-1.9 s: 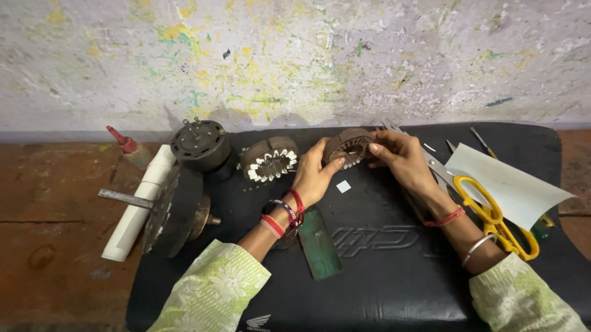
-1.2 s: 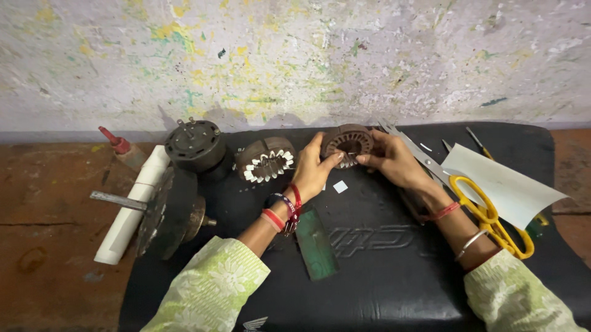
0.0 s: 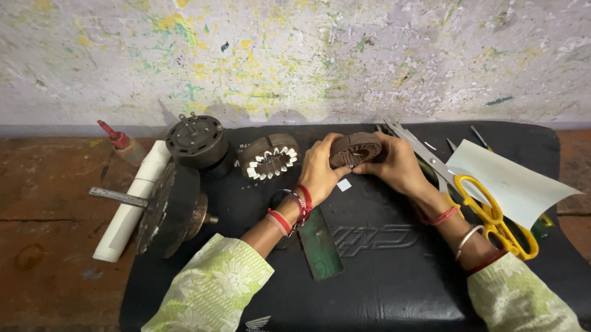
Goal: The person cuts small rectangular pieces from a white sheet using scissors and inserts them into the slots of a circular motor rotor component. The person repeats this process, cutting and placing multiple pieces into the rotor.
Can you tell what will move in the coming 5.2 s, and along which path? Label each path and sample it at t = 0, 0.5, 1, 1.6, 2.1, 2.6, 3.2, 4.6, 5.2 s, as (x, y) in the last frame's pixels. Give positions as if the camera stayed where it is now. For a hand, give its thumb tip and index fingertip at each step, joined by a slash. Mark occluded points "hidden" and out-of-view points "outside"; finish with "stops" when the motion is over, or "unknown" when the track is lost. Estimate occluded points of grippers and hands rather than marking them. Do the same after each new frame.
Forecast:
white paper strip: hidden hidden hidden (358, 206) (364, 213) (366, 182) (368, 184) (380, 192) (363, 171)
left hand: (349, 168)/(342, 138) (347, 167)/(342, 136) (338, 158)/(334, 127) (339, 160)/(338, 150) (355, 209)/(358, 204) (364, 183)/(365, 178) (363, 182)/(359, 181) (373, 193)/(372, 186) (358, 174)/(356, 168)
right hand: (357, 171)/(358, 145) (359, 171)/(366, 138) (365, 188)/(365, 174) (363, 190)/(357, 180) (400, 165)/(416, 160) (422, 159)/(433, 153) (428, 191)/(452, 169) (429, 198)/(435, 167) (384, 141)/(389, 129)

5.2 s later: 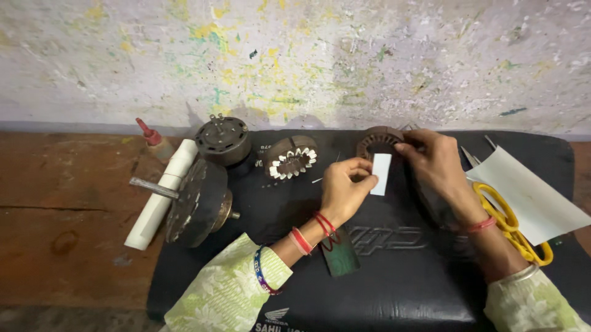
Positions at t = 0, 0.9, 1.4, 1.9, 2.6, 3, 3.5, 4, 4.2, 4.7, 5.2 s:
brown slotted rotor ring: (381, 148) (362, 174) stops
white paper strip: (380, 174) (355, 153) (354, 151) (359, 154) (364, 160) (366, 164) (371, 165) (369, 156) (369, 151) (373, 175) (383, 193)
large yellow-handled scissors: (480, 198) (480, 198) (480, 198) (468, 184) (459, 180) (433, 154) (412, 158) (406, 168) (404, 172) (425, 165) (440, 158)
left hand: (375, 177)/(373, 171) (352, 156)/(351, 147) (351, 155)/(350, 146) (360, 162)/(356, 149) (361, 162)/(361, 161) (366, 163)/(369, 163) (370, 168)/(369, 161) (367, 159)/(365, 147) (365, 159)/(363, 140) (377, 179)/(378, 171) (380, 195)/(377, 190)
right hand: (400, 146)/(406, 134) (373, 162)/(369, 171) (394, 162)/(397, 154) (465, 209)/(491, 197) (459, 201)/(449, 197) (403, 183)/(412, 163) (377, 189)/(388, 174) (378, 187)/(383, 184) (383, 187)/(379, 188) (388, 185)/(401, 174) (397, 179)/(410, 166)

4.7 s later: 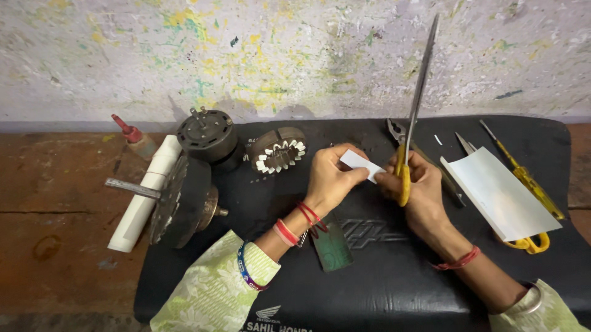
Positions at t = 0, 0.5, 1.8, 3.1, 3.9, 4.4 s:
white paper strip: (363, 166) (374, 184) (357, 139) (342, 125) (349, 103) (349, 108)
large yellow-handled scissors: (404, 155) (416, 147) (404, 151) (379, 172) (373, 186) (367, 188)
left hand: (367, 170)/(368, 162) (370, 186)/(368, 182) (352, 145)/(349, 133) (341, 135)/(339, 129) (350, 113)/(352, 116) (349, 120)/(347, 121)
right hand: (378, 177)/(391, 164) (387, 170)/(401, 156) (387, 172)/(387, 168) (384, 185)/(363, 200) (388, 208)/(360, 211) (388, 217)/(359, 218)

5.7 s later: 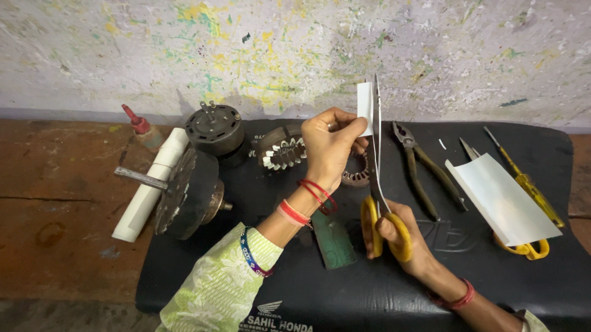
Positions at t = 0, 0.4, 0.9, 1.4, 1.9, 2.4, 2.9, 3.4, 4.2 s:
white paper strip: (365, 109) (361, 110) (366, 122) (369, 121) (373, 128) (371, 131) (375, 140) (380, 146) (372, 154)
large yellow-handled scissors: (379, 196) (376, 197) (379, 199) (379, 200) (381, 198) (381, 198) (382, 196) (383, 196) (458, 168)
left hand: (364, 120)/(361, 125) (362, 120)/(361, 119) (367, 119)/(366, 124) (368, 119)/(368, 124) (375, 126)/(374, 131) (373, 122)/(374, 129) (375, 123)/(377, 126) (381, 129)/(383, 129) (372, 140)/(375, 141)
right hand: (387, 225)/(368, 225) (378, 223)/(367, 226) (390, 232)/(368, 228) (381, 231)/(370, 232) (390, 235)/(368, 227) (381, 231)/(370, 227) (390, 236)/(368, 227) (390, 236)/(367, 221) (425, 186)/(419, 182)

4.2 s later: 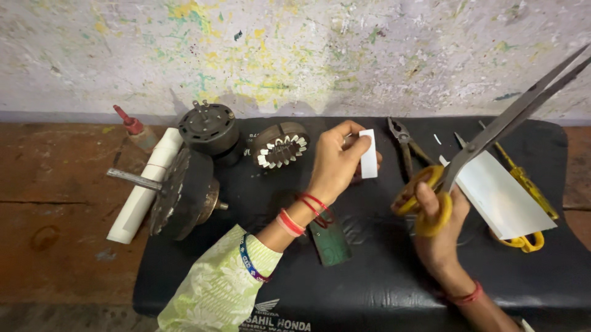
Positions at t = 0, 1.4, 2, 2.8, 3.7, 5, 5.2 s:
white paper strip: (368, 153) (349, 119) (362, 126) (364, 129) (359, 134) (354, 124) (359, 122)
large yellow-handled scissors: (454, 166) (379, 188) (380, 191) (380, 192) (374, 199) (384, 195) (381, 195)
left hand: (369, 139)/(372, 140) (349, 118)/(348, 111) (361, 124)/(362, 119) (365, 127)/(367, 123) (361, 129)/(363, 126) (351, 129)/(352, 111) (355, 124)/(354, 115)
right hand: (422, 185)/(416, 180) (393, 227)/(362, 213) (391, 232)/(365, 218) (391, 237)/(372, 227) (382, 233)/(368, 234) (394, 217)/(371, 227) (393, 231)/(365, 225)

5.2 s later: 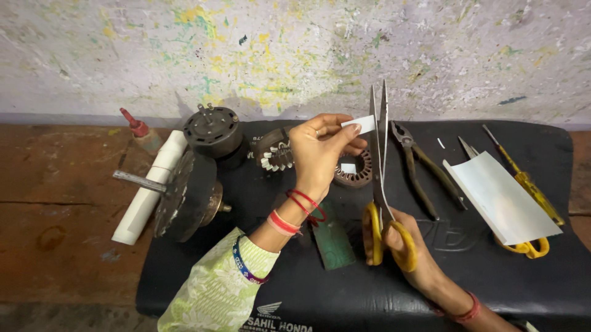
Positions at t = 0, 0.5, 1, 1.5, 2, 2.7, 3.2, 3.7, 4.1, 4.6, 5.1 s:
white paper strip: (358, 125) (367, 123) (370, 130) (372, 133) (372, 133) (367, 137) (365, 138) (354, 137) (357, 145) (363, 145) (356, 148)
large yellow-handled scissors: (380, 198) (375, 200) (374, 201) (375, 203) (375, 203) (372, 206) (372, 207) (379, 200) (445, 177) (436, 182) (436, 182)
curled white paper sheet: (501, 198) (501, 198) (501, 198) (501, 198) (501, 198) (501, 198) (501, 198) (501, 198) (527, 192) stops
left hand: (355, 127)/(353, 119) (353, 123)/(355, 116) (359, 128)/(362, 122) (361, 130)/(365, 127) (363, 131)/(365, 129) (358, 132)/(362, 130) (357, 134)/(361, 129) (349, 133)/(354, 129) (352, 144)/(356, 136) (357, 146)/(358, 136) (352, 143)/(348, 140)
right hand: (393, 234)/(365, 228) (387, 241)/(361, 229) (386, 243)/(362, 231) (391, 248)/(364, 233) (387, 249)/(365, 237) (380, 245)/(365, 244) (379, 240)/(366, 242) (379, 236)/(370, 233) (434, 202)/(462, 194) (427, 171)/(434, 153) (362, 145)/(358, 148)

